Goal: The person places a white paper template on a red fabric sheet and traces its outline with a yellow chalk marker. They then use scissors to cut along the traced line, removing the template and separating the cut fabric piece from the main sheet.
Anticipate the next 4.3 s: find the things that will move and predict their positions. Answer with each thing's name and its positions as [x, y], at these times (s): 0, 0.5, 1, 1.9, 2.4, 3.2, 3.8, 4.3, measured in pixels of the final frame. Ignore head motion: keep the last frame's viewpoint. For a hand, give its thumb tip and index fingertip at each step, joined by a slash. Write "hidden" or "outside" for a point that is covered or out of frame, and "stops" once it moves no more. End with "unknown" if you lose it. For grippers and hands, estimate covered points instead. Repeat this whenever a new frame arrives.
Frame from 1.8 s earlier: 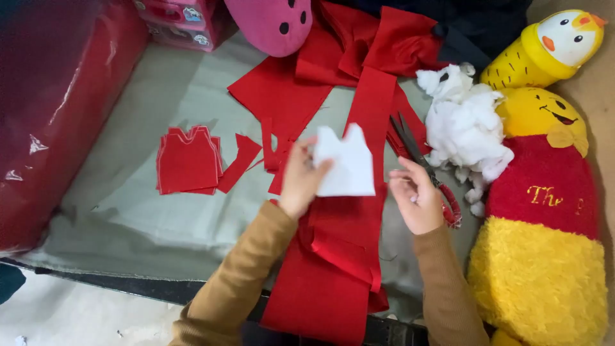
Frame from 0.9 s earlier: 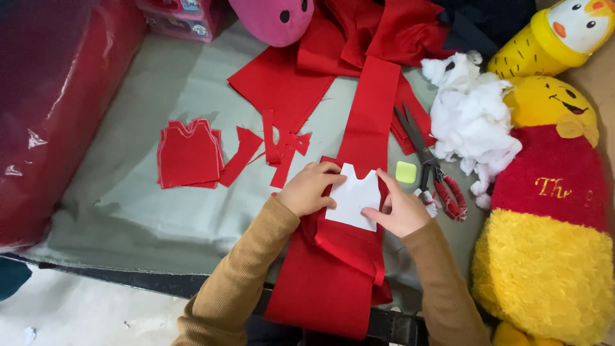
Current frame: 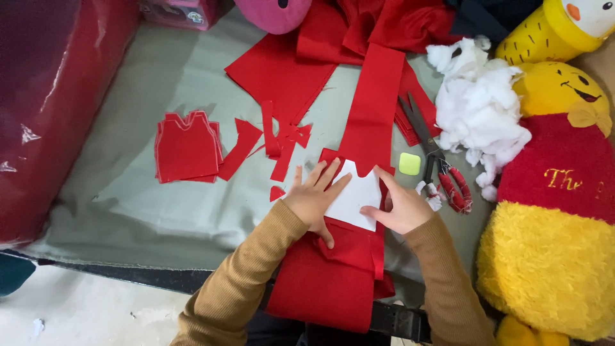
white paper template: [355, 197] [354, 169] [353, 162] [414, 150] [420, 152] [420, 152] [420, 147] [356, 149]
folded red fabric piece: [350, 223] [355, 194] [355, 191] [362, 169] [362, 154] [359, 156] [357, 165] [357, 165]
left hand: [331, 250]/[348, 173] [337, 226]/[347, 147] [341, 204]/[316, 179] [333, 177]/[334, 153] [353, 206]/[331, 146] [349, 216]/[333, 165] [352, 205]/[337, 150] [332, 174]/[337, 149]
right hand: [362, 206]/[378, 170] [363, 179]/[376, 148] [362, 175]/[371, 151] [424, 153]/[443, 138] [396, 110]/[404, 109] [349, 191]/[358, 160] [425, 161]/[442, 147] [373, 168]/[379, 147]

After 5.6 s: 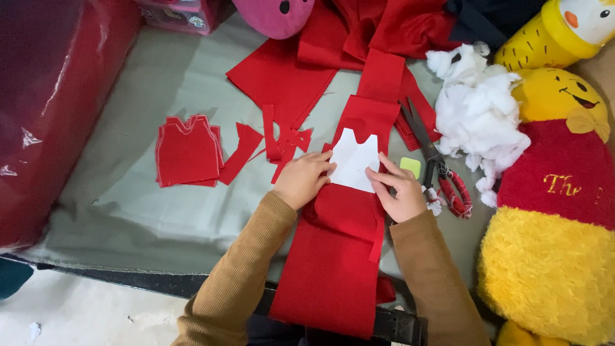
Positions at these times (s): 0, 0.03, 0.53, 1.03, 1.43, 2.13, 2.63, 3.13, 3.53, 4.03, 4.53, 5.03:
yellow tailor's chalk: [410, 167] [410, 167] [410, 167] [410, 167] [410, 167] [410, 167] [410, 167] [410, 167] [410, 167] [409, 165] [399, 160] [388, 139]
left hand: [328, 179]/[332, 171] [328, 179]/[332, 171] [327, 179]/[333, 170] [326, 177]/[336, 164] [326, 176]/[338, 162] [326, 177]/[337, 162] [323, 177]/[335, 161] [328, 172]/[339, 160] [338, 169]/[351, 156] [351, 174]/[354, 154] [360, 180]/[361, 160] [360, 177]/[365, 158]
right hand: [375, 183]/[367, 169] [375, 183]/[367, 169] [375, 185]/[368, 171] [375, 183]/[367, 168] [375, 183]/[367, 169] [374, 184]/[367, 172] [374, 184]/[368, 174] [371, 186]/[368, 178] [370, 186]/[370, 179] [403, 179]/[420, 157] [399, 159]/[410, 158] [387, 138]/[394, 124]

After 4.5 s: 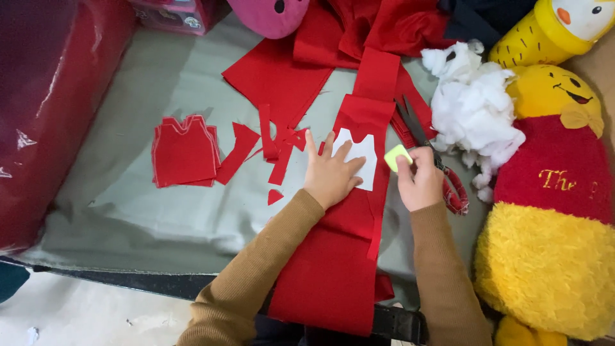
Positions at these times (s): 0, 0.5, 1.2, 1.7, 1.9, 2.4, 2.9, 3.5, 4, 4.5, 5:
yellow tailor's chalk: [398, 159] [387, 138] [384, 134] [381, 139] [381, 144] [382, 152] [384, 167] [380, 182] [379, 186] [374, 188] [372, 189]
right hand: [398, 158]/[409, 157] [387, 137]/[393, 123] [382, 133]/[387, 116] [379, 139]/[379, 124] [382, 143]/[379, 130] [384, 150]/[381, 139] [387, 164]/[384, 153] [382, 178]/[381, 169] [382, 184]/[378, 171] [379, 189]/[376, 186] [378, 190]/[376, 186]

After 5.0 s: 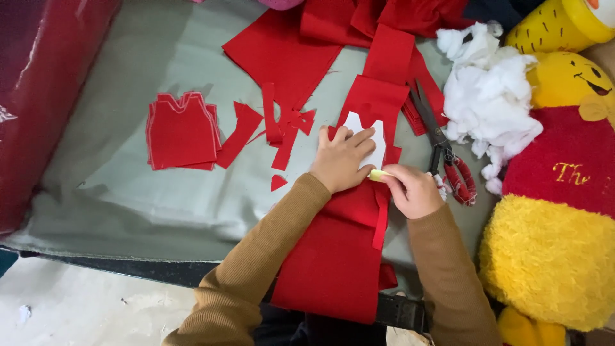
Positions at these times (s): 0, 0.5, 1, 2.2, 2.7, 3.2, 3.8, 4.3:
yellow tailor's chalk: [379, 175] [381, 173] [377, 173] [400, 119] [385, 109] [382, 110] [389, 111] [364, 101]
right hand: [384, 177]/[382, 172] [385, 175]/[384, 169] [384, 175]/[381, 171] [400, 118]/[402, 115] [384, 108]/[385, 104] [381, 109]/[382, 108] [391, 109]/[391, 109] [365, 102]/[366, 99]

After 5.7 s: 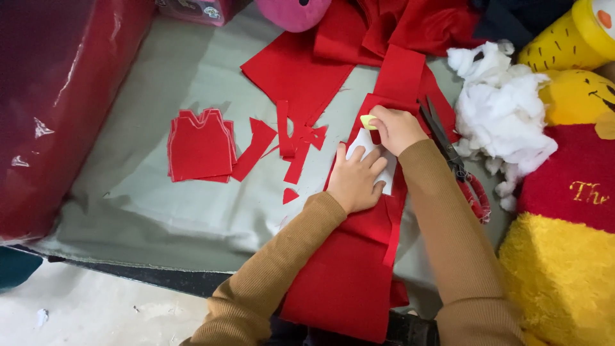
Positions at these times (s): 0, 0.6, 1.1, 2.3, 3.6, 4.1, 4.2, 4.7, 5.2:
yellow tailor's chalk: [369, 122] [367, 121] [374, 123] [386, 129] [374, 124] [371, 119] [370, 119] hidden hidden
right hand: [371, 123]/[373, 123] [370, 122]/[372, 122] [374, 124]/[377, 121] [389, 128]/[392, 127] [372, 124]/[374, 116] [367, 119]/[373, 113] [366, 118]/[374, 111] [357, 130]/[362, 128] [359, 132]/[365, 127]

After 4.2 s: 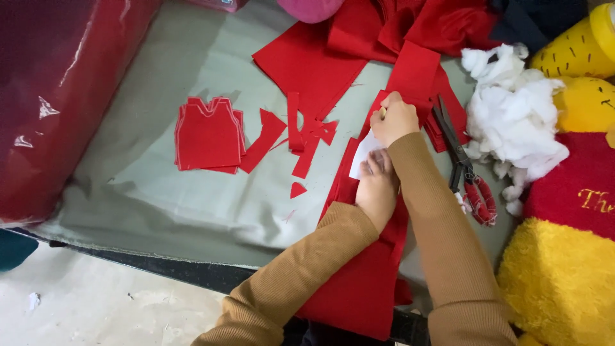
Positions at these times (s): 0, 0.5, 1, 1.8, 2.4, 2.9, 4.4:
white paper template: [375, 159] [370, 156] [368, 157] [376, 154] [383, 146] [381, 158] [382, 150]
yellow tailor's chalk: [379, 115] hidden hidden hidden hidden [382, 120] [352, 174]
left hand: [386, 179]/[384, 161] [388, 184]/[383, 161] [389, 188]/[385, 163] [373, 169]/[387, 155] [377, 180]/[378, 166] [388, 165]/[396, 159] [363, 162]/[377, 157]
right hand: [374, 114]/[383, 107] [365, 126]/[370, 124] [367, 128]/[373, 124] [355, 143]/[362, 138] [348, 161]/[353, 159] [388, 118]/[392, 106] [353, 175]/[354, 171]

